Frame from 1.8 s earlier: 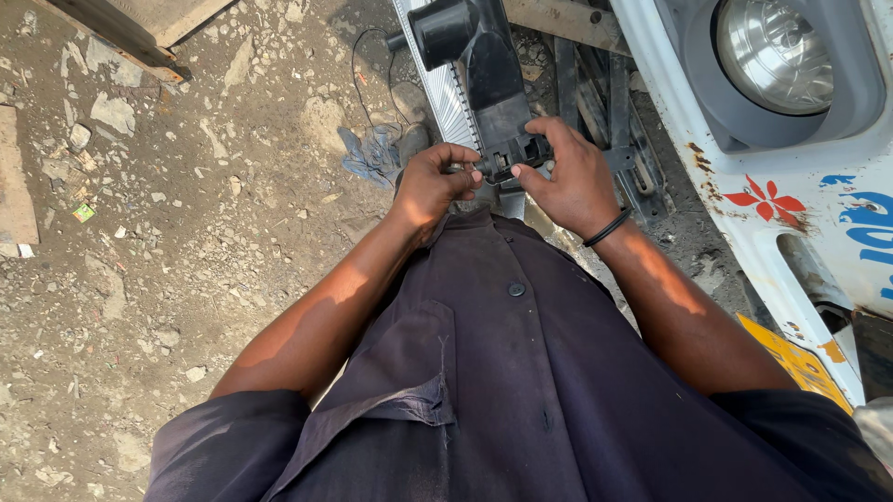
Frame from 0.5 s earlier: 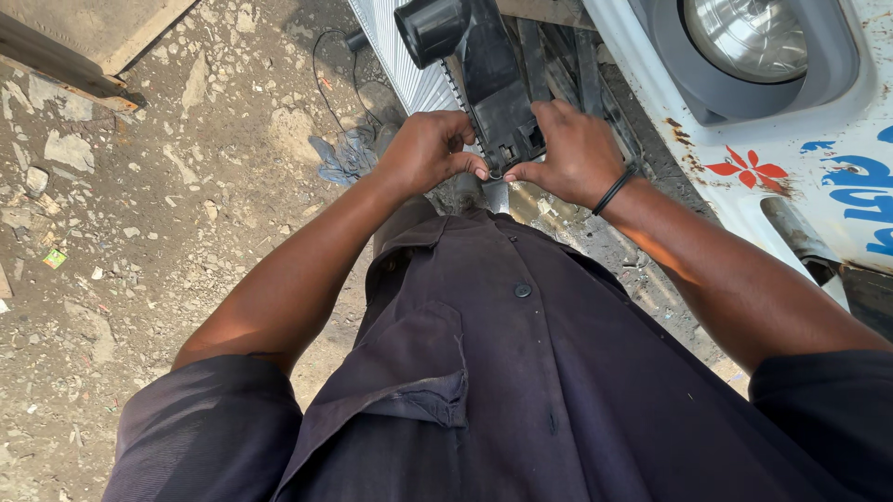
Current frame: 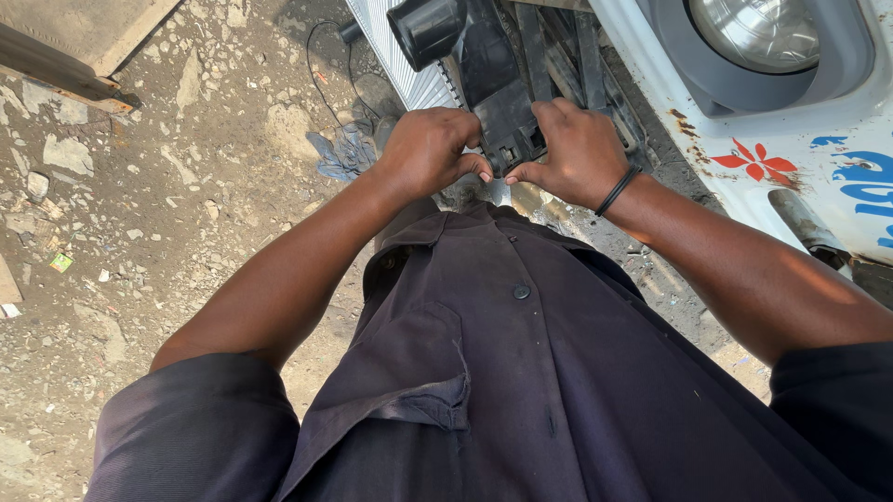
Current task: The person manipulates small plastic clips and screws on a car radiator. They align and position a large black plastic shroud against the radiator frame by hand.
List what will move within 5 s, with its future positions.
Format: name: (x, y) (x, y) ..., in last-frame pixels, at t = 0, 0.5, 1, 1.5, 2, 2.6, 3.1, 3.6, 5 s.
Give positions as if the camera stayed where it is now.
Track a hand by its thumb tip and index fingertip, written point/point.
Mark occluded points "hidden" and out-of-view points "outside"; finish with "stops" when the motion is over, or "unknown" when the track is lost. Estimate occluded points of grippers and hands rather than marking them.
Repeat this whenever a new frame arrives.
car radiator with black plastic tank: (449, 56) (469, 41) outside outside outside outside outside outside outside
left hand: (491, 180)/(463, 147) (486, 171)/(477, 127) (487, 120)/(543, 75) (486, 157)/(536, 112) (482, 162)/(543, 130) (489, 159)/(541, 118) (494, 169)/(560, 122) (526, 164)/(580, 122) (522, 198)/(596, 162)
right hand: (508, 190)/(540, 114) (504, 184)/(549, 112) (488, 151)/(574, 108) (495, 169)/(579, 147) (487, 175)/(564, 152) (490, 169)/(565, 141) (500, 172)/(578, 141) (512, 169)/(580, 165) (506, 218)/(517, 216)

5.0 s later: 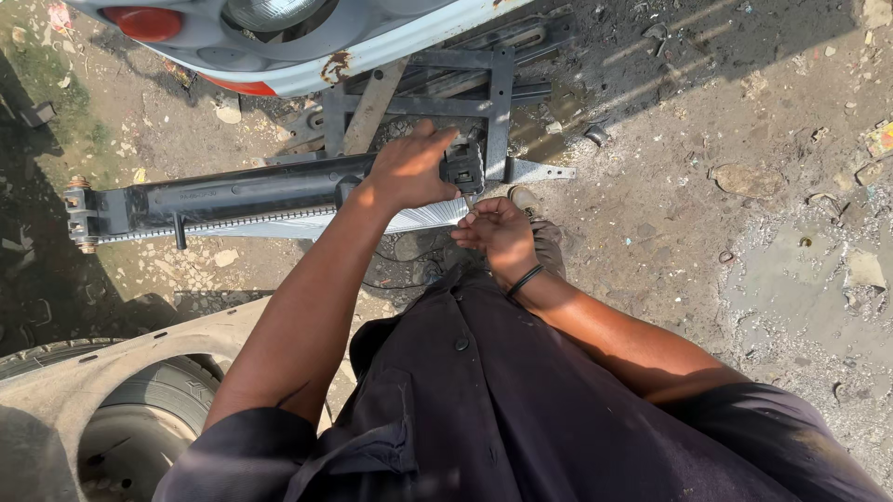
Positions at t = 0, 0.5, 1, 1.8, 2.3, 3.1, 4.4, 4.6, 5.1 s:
car radiator with black plastic tank: (276, 199) (267, 181) (235, 204) stops
small metal bolt with washer: hidden hidden (420, 153) (401, 147) (402, 172) stops
small metal bolt with washer: hidden hidden (461, 220) (451, 252) (420, 225) (417, 176) hidden hidden hidden
left hand: (453, 202)/(453, 129) (468, 166)/(454, 127) (433, 113)/(451, 136) (402, 143)/(413, 138) (395, 157)/(401, 158) (399, 179)/(409, 165) (413, 182)/(420, 169) (409, 183)/(404, 173) (387, 161)/(399, 188)
right hand: (472, 219)/(475, 209) (469, 217)/(471, 210) (467, 226)/(468, 222) (454, 267)/(457, 263) (426, 230)/(420, 216) (416, 165)/(416, 183) (424, 145)/(427, 180) (435, 147)/(432, 176) (417, 139)/(428, 172)

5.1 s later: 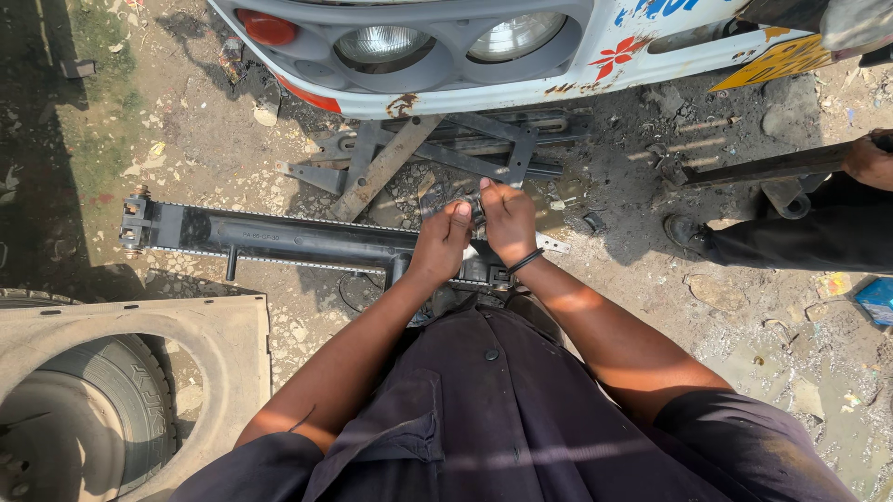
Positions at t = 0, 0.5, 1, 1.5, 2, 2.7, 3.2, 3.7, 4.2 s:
small metal bolt with washer: (473, 216) (469, 218) (465, 230) (473, 229) (463, 235) (468, 232) (470, 236) (471, 245) (481, 229)
small metal bolt with washer: hidden (479, 217) (473, 229) (490, 227) (505, 228) hidden hidden hidden hidden
left hand: (466, 204)/(468, 227) (465, 213)/(474, 218) (461, 221)/(464, 229) (467, 222)/(470, 227) (461, 228)/(464, 231) (477, 233)/(465, 236) (472, 239)/(465, 246) (463, 236)/(466, 228) (491, 234)/(483, 221)
right hand: (486, 183)/(489, 213) (482, 208)/(478, 209) (474, 223)/(474, 228) (487, 231)/(485, 218) (517, 218)/(504, 218) (477, 241)/(474, 241) (481, 237)/(474, 234) (494, 247)/(489, 243) (489, 236)/(476, 221)

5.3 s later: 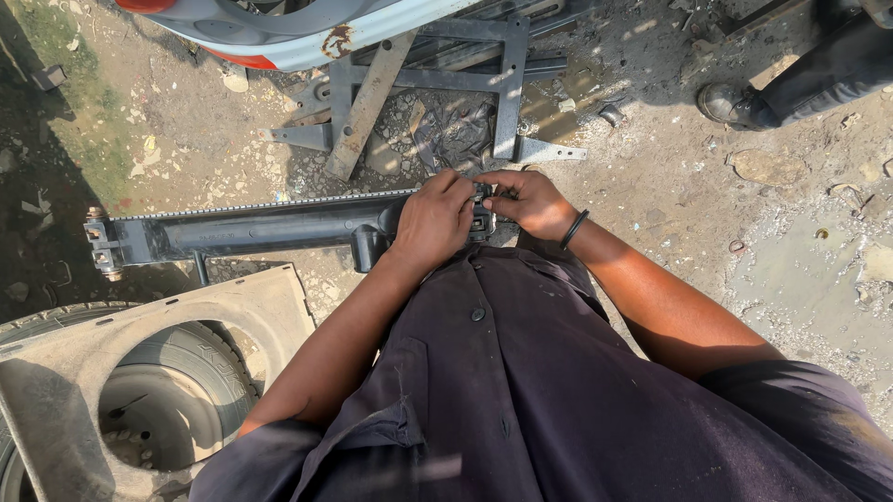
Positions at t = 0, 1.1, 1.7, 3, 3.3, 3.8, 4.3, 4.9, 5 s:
car radiator with black plastic tank: (290, 227) (286, 241) (279, 245) (261, 232) (252, 222) (248, 204) (254, 217) (251, 207) (252, 203)
small metal bolt with washer: (483, 190) (472, 193) (469, 195) (454, 198) hidden hidden hidden hidden hidden
small metal bolt with washer: hidden hidden hidden (509, 201) (511, 206) (491, 203) (474, 201) stops
right hand: (487, 204)/(475, 183) (479, 208)/(466, 185) (473, 208)/(461, 189) (505, 179)/(484, 184) (491, 183)/(483, 186) (475, 200)/(483, 200) (474, 203)/(480, 203) (496, 208)/(482, 202) (499, 210)/(483, 205)

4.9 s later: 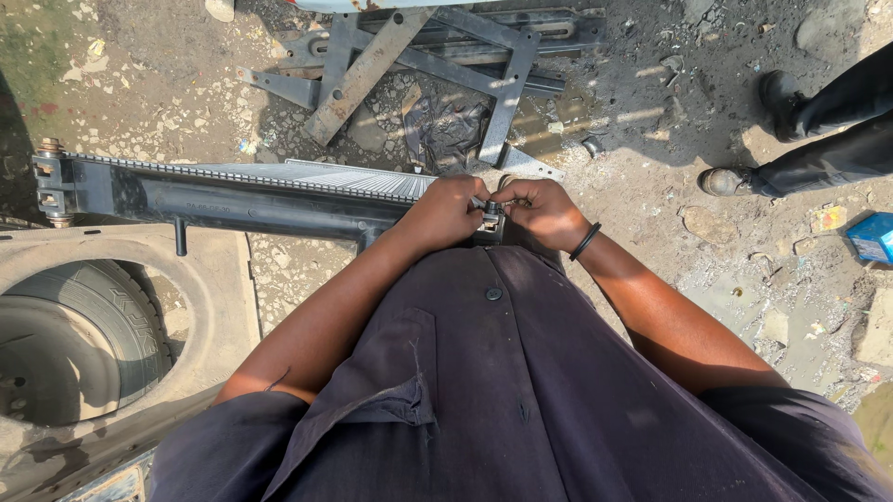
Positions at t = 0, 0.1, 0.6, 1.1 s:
small metal bolt with washer: (484, 206) (485, 208) (488, 221) (490, 225)
left hand: (479, 214)/(484, 197) (478, 215)/(483, 200) (474, 217)/(479, 211) (470, 220)/(482, 218)
right hand: (508, 211)/(495, 204) (510, 213)/(495, 207) (514, 221)/(494, 214) (515, 230)/(495, 224)

